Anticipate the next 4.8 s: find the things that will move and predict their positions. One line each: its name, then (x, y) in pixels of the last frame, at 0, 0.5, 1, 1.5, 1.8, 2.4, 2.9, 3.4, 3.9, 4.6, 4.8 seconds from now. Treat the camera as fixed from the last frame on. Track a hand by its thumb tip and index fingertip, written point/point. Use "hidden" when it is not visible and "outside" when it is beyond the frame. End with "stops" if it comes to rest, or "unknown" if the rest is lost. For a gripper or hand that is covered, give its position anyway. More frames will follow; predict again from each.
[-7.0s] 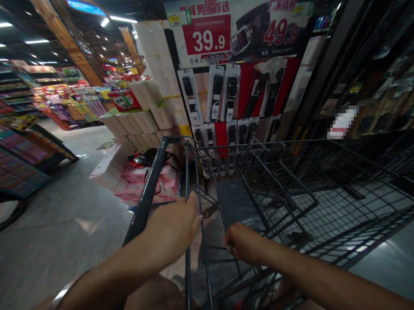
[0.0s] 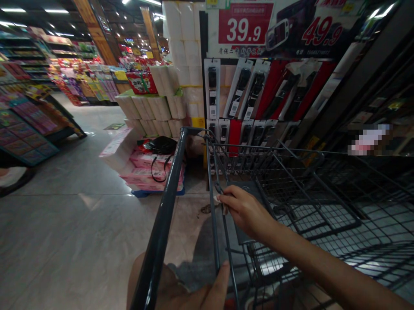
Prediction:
small crumpled white wipe: (221, 202) (222, 223) (236, 260) (223, 185) (214, 172) (212, 160) (214, 174) (216, 180) (212, 159) (212, 147) (214, 147)
right hand: (227, 204)/(214, 200) (230, 227)/(215, 226) (247, 255)/(233, 266) (228, 190)/(218, 182) (223, 180)/(209, 174) (216, 163)/(206, 162) (220, 176)/(208, 175) (218, 182)/(211, 180) (216, 162)/(209, 158) (215, 147)/(209, 146) (216, 148)/(212, 145)

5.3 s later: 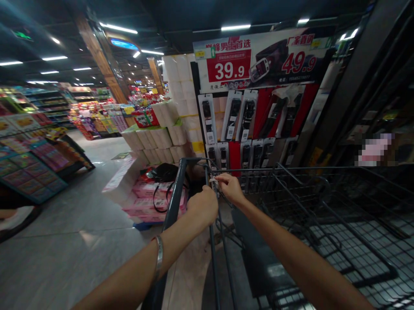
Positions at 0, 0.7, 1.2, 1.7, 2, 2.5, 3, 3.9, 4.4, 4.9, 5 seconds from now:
small crumpled white wipe: (214, 183) (220, 185) (225, 201) (229, 204) (215, 184) (226, 198) (230, 201) (226, 206) (232, 208) (223, 190) (218, 187)
left hand: (206, 200)/(207, 196) (208, 200)/(208, 197) (219, 203)/(212, 195) unknown
right hand: (220, 182)/(211, 180) (224, 184)/(217, 181) (226, 199)/(221, 201) (228, 202)/(225, 202) (217, 184)/(212, 181) (230, 199)/(223, 203) (236, 204)/(230, 207) (229, 202)/(224, 204) (234, 206)/(232, 209) (226, 189)/(221, 187) (222, 187)/(216, 185)

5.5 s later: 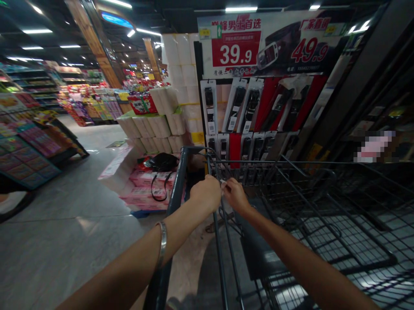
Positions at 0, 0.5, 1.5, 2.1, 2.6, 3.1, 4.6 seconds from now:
small crumpled white wipe: (223, 186) (230, 199) (232, 204) (238, 210) (239, 223) (241, 219) hidden
right hand: (224, 187)/(221, 190) (233, 195)/(231, 199) (240, 204)/(233, 205) (244, 209)/(236, 210) (243, 223)/(238, 231) (248, 223)/(244, 227) (252, 223)/(247, 226)

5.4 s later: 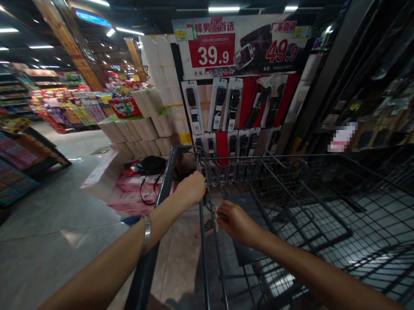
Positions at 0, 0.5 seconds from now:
small crumpled white wipe: (217, 216) (226, 221)
right hand: (221, 220)/(217, 223) (232, 225)/(230, 229)

